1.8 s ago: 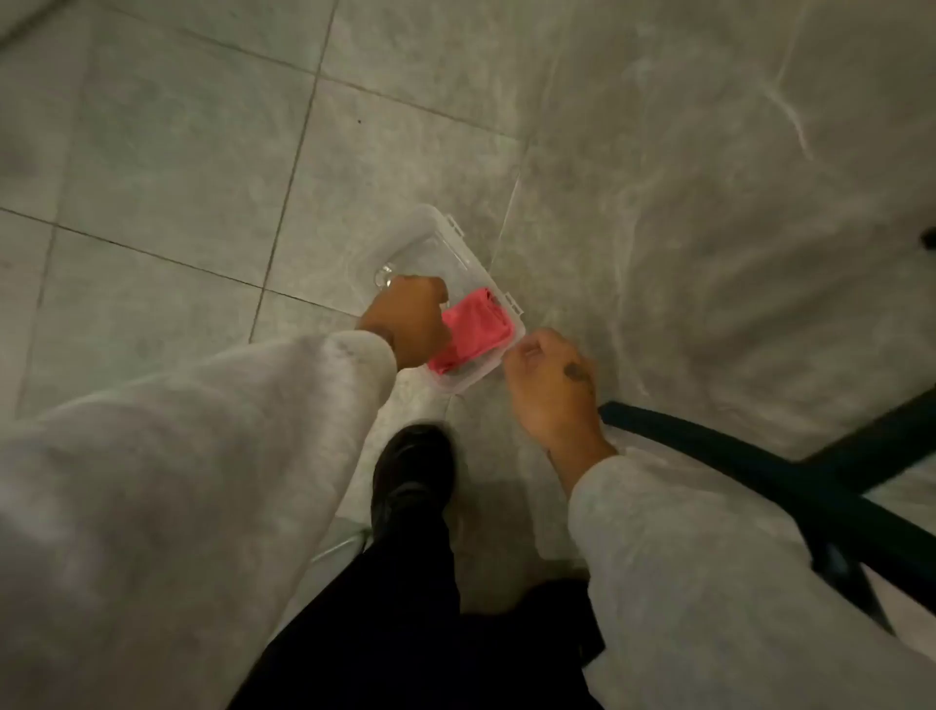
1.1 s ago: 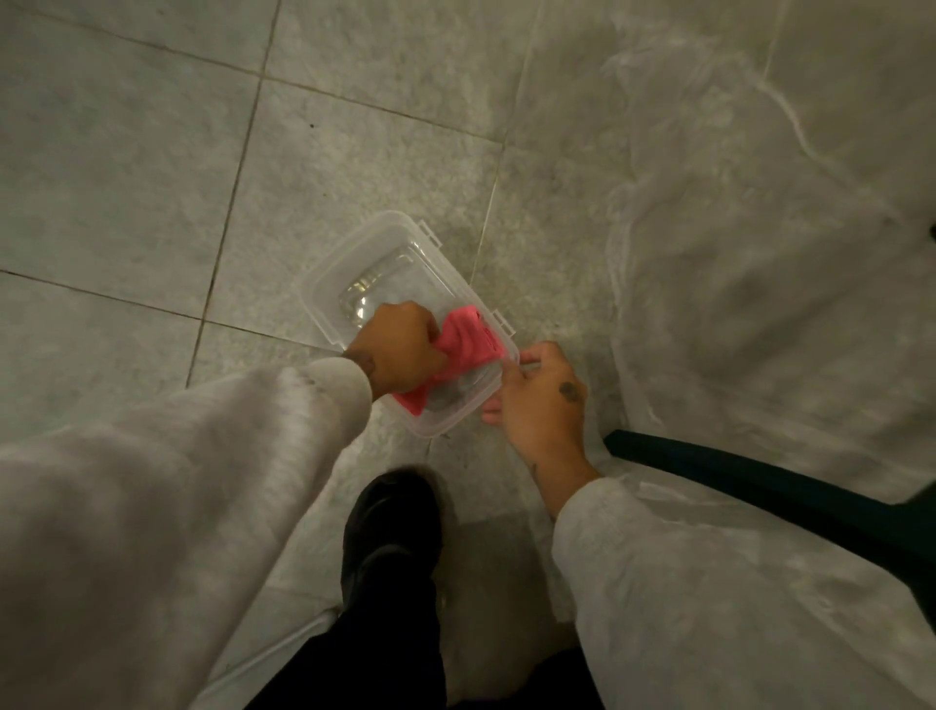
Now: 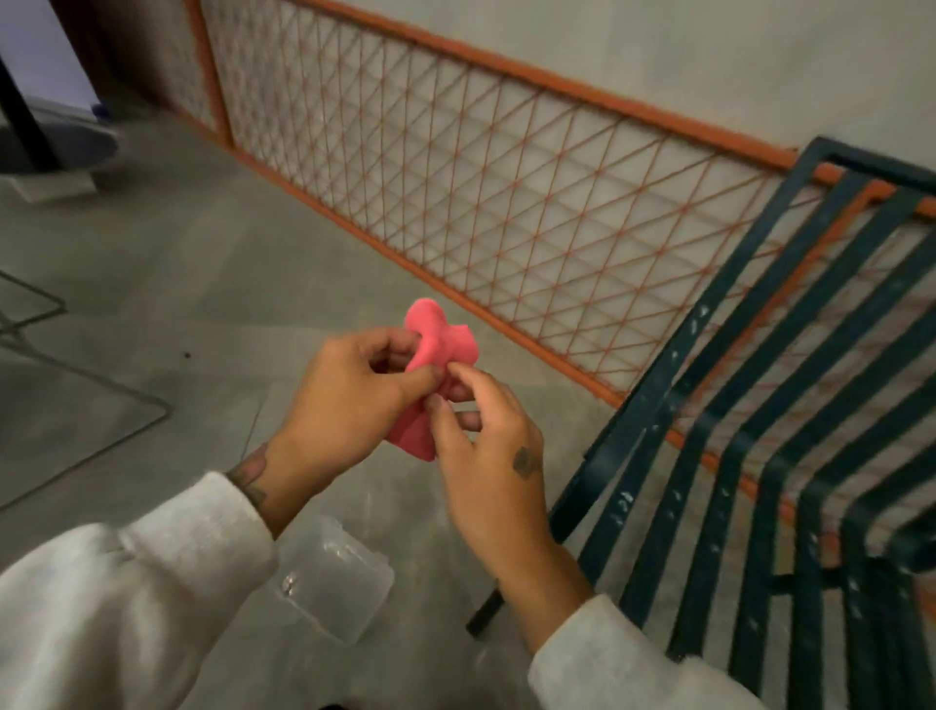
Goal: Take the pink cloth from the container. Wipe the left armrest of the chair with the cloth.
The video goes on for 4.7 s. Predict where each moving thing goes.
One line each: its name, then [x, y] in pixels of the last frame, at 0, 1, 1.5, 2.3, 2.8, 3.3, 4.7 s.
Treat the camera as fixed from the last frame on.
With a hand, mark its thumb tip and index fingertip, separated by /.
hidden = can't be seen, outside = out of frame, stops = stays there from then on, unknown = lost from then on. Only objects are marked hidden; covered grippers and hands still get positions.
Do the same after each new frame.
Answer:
pink cloth: [433, 366] [868, 535] [736, 483] [656, 392] [636, 418] [607, 465] [634, 436]
left hand: [441, 374]/[448, 365] [897, 549]/outside [652, 455]/[623, 396] [635, 457]/[622, 439] [620, 440]/[629, 430] [578, 408]/[602, 448] [616, 433]/[641, 421]
right hand: [433, 395]/[439, 359] [859, 508]/[865, 469] [745, 463]/[755, 416] [673, 423]/[654, 371] [656, 446]/[629, 396] [613, 521]/[584, 459] [640, 464]/[613, 418]

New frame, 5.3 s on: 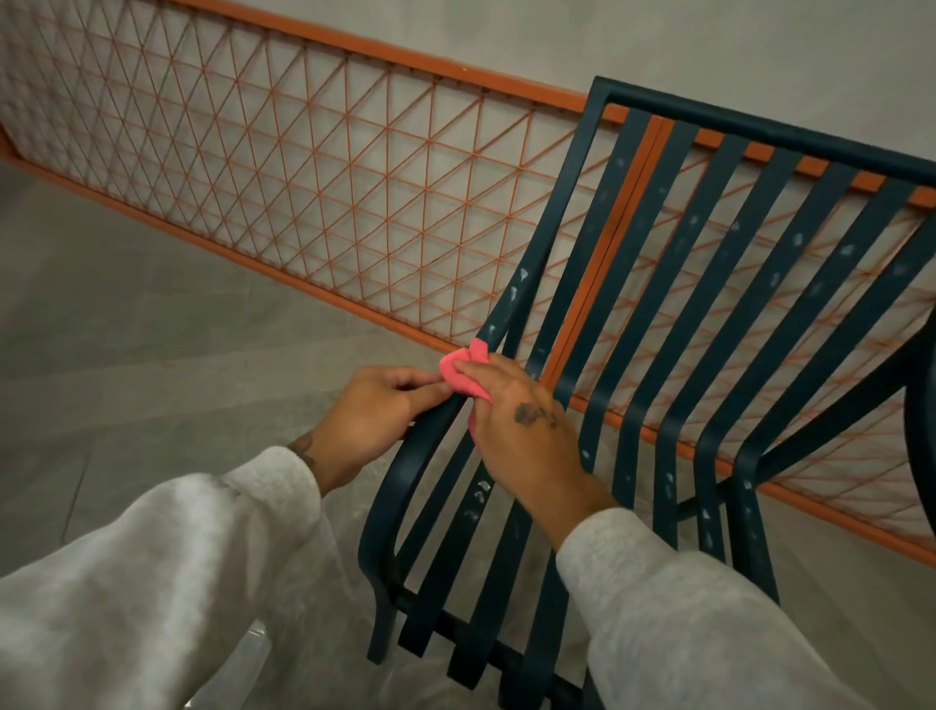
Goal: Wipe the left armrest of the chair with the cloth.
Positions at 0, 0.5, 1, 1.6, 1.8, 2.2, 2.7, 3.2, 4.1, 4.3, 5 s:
pink cloth: [467, 370] [470, 369] [486, 349] [500, 454] [512, 414] [479, 349] [490, 330] [489, 332] [488, 306] [488, 307] [517, 266]
left hand: [448, 384]/[458, 383] [455, 391]/[452, 393] [457, 391]/[451, 395] [454, 385]/[455, 397] [446, 378]/[452, 390] [458, 370]/[478, 367] [473, 351]/[487, 360] [473, 344]/[490, 334] [479, 317]/[487, 320] [482, 329]/[488, 320] [486, 329]/[496, 314]
right hand: [487, 401]/[458, 352] [485, 400]/[463, 350] [500, 372]/[472, 335] [503, 402]/[478, 380] [530, 368]/[527, 353] [507, 386]/[462, 333] [514, 377]/[473, 317] [510, 386]/[477, 318] [498, 346]/[478, 288] [498, 343]/[479, 293] [529, 306]/[515, 262]

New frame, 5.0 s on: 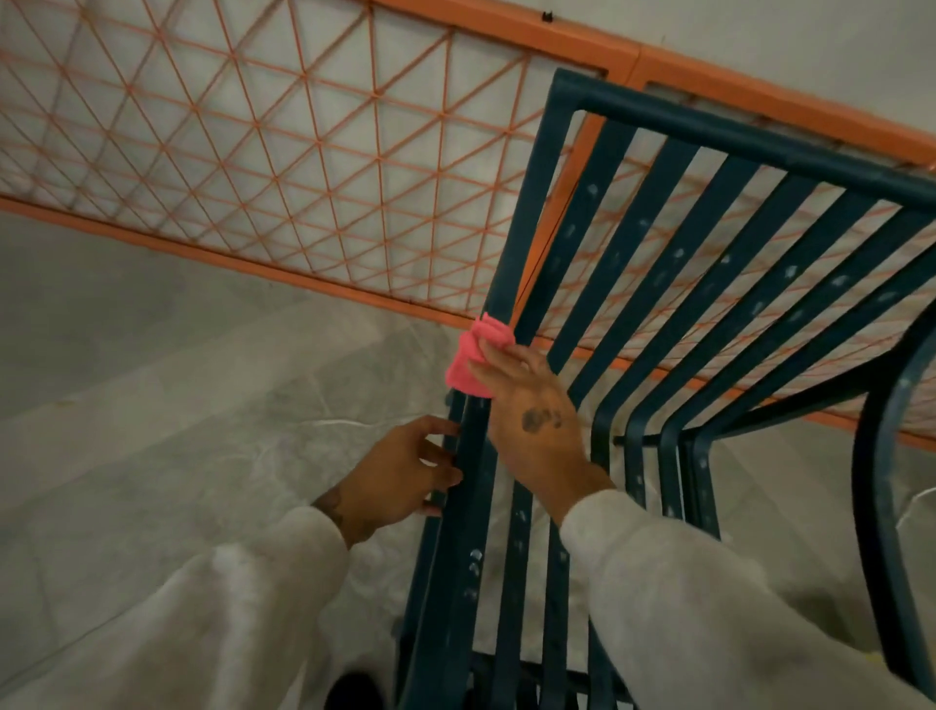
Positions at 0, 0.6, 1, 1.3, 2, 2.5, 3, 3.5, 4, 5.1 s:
pink cloth: [478, 356] [479, 352] [470, 410] [503, 275] [474, 373] [478, 332] [467, 393] [482, 520] [493, 478] [496, 369]
left hand: [461, 476]/[466, 434] [464, 475]/[450, 413] [467, 478]/[470, 408] [473, 394]/[469, 343] [451, 421]/[479, 409] [441, 470]/[467, 447] [443, 490]/[457, 479] [455, 493]/[459, 479] [471, 483]/[433, 445] [470, 437]/[478, 456]
right hand: [500, 405]/[476, 355] [518, 408]/[471, 346] [522, 451]/[466, 406] [559, 331]/[494, 276] [499, 443]/[463, 373] [519, 388]/[460, 327] [522, 434]/[456, 391] [487, 537]/[469, 474] [516, 449]/[482, 433] [477, 367]/[487, 351]

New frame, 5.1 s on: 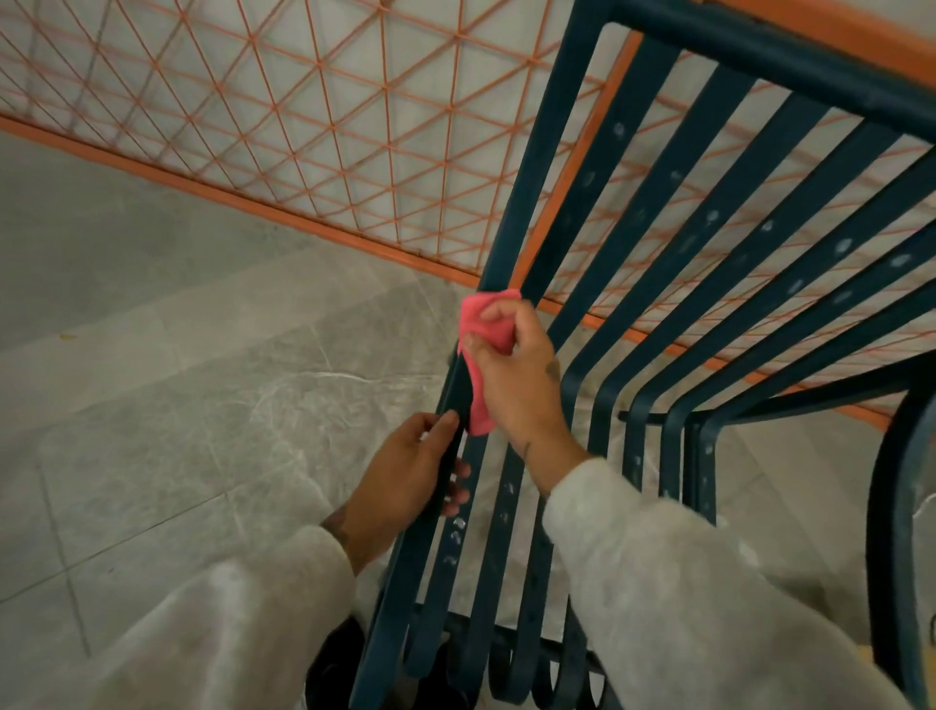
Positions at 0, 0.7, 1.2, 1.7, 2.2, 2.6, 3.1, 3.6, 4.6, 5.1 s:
pink cloth: [487, 340] [558, 112] [533, 173] [478, 341] [572, 45] [468, 301] [476, 294] [447, 354] [380, 643] [396, 604]
left hand: [453, 412]/[461, 432] [455, 420]/[462, 452] [454, 418]/[458, 452] [448, 414]/[453, 456] [451, 416]/[456, 447] [449, 416]/[453, 454] [458, 418]/[454, 457] [382, 516]/[409, 545] [322, 586]/[367, 651] [326, 574]/[370, 618]
right hand: [467, 336]/[479, 320] [539, 122]/[580, 102] [517, 168]/[543, 157] [454, 360]/[478, 317] [552, 85]/[565, 36] [495, 343]/[469, 320] [509, 338]/[461, 295] [454, 390]/[430, 367] outside [371, 709]/[426, 654]

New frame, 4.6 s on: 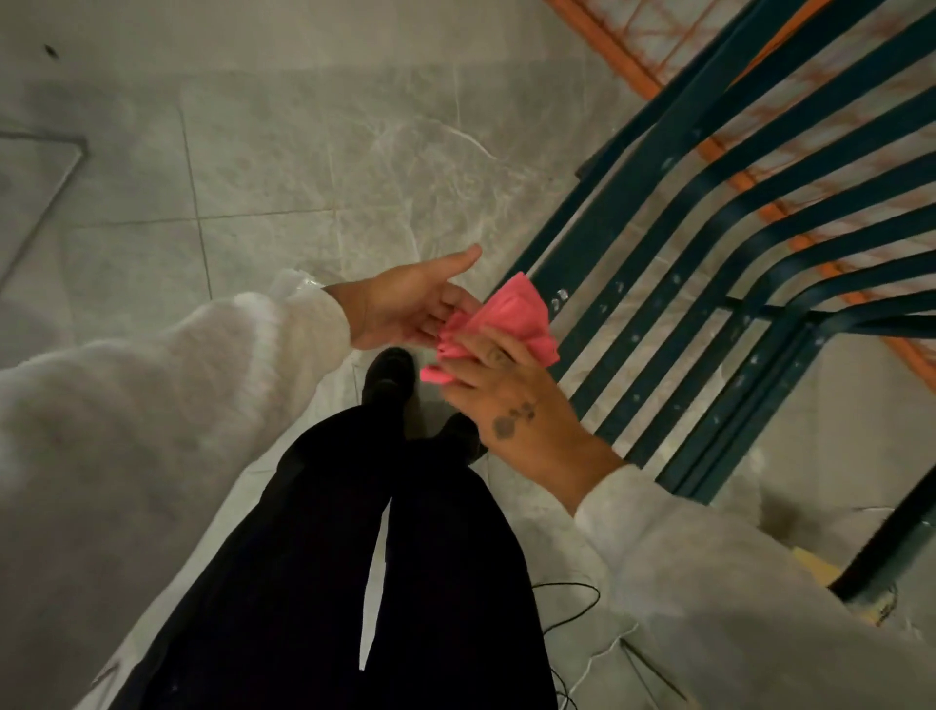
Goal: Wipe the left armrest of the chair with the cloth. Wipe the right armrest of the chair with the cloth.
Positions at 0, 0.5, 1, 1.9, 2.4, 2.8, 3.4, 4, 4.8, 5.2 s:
pink cloth: [505, 322] [516, 309] [467, 330] [548, 318] [717, 67] [614, 191] [726, 76] [644, 221] outside outside
left hand: [481, 250]/[491, 324] [489, 241]/[493, 308] [511, 234]/[521, 312] [548, 248]/[557, 243] [556, 251]/[556, 254] [559, 252]/[558, 259] [559, 252]/[544, 262] [648, 172]/[659, 122] outside outside
right hand: [469, 392]/[444, 386] [474, 369]/[522, 358] [443, 406]/[455, 408] [556, 306]/[576, 285] [787, 35]/[738, 35] [651, 188]/[624, 175] [746, 52]/[774, 38] [662, 205]/[680, 177] outside outside

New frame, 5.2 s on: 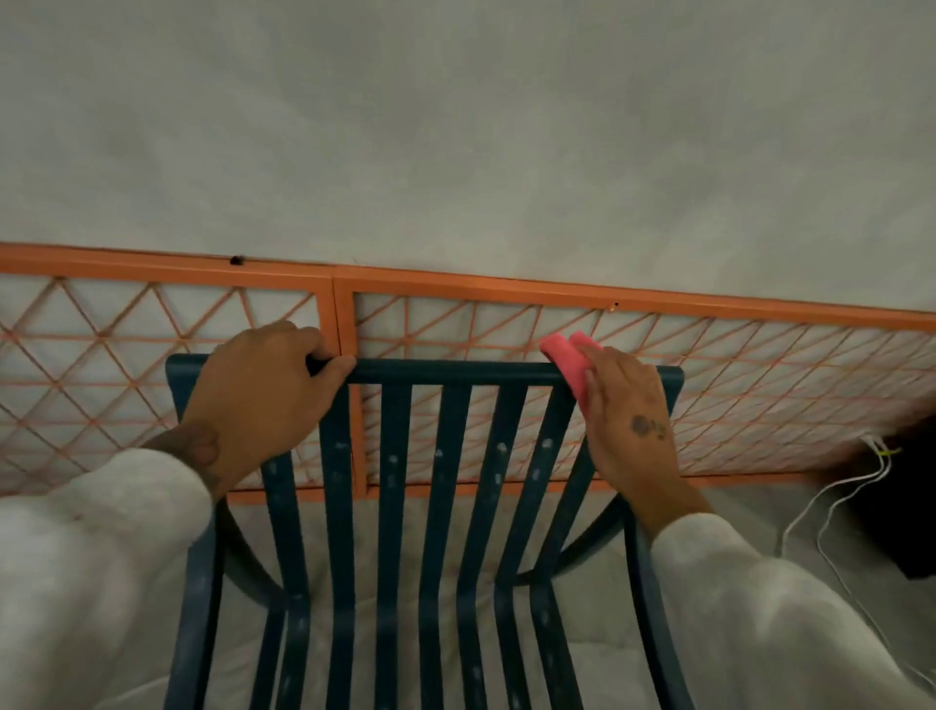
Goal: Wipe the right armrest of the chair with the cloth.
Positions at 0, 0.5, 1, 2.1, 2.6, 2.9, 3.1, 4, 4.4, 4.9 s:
pink cloth: [570, 362] [501, 359] [654, 367] [641, 562] [644, 538] outside outside outside outside outside
left hand: [347, 351]/[330, 358] [441, 374]/[430, 368] [584, 398]/[575, 375] [620, 414]/[640, 378] [620, 582]/[632, 568] [680, 688]/[660, 672] [674, 647]/[657, 660] outside outside outside
right hand: [588, 377]/[586, 341] [526, 400]/[517, 338] [682, 347]/[667, 333] [636, 562]/[660, 535] [633, 536]/[650, 512] outside [668, 705]/[687, 677] outside outside outside

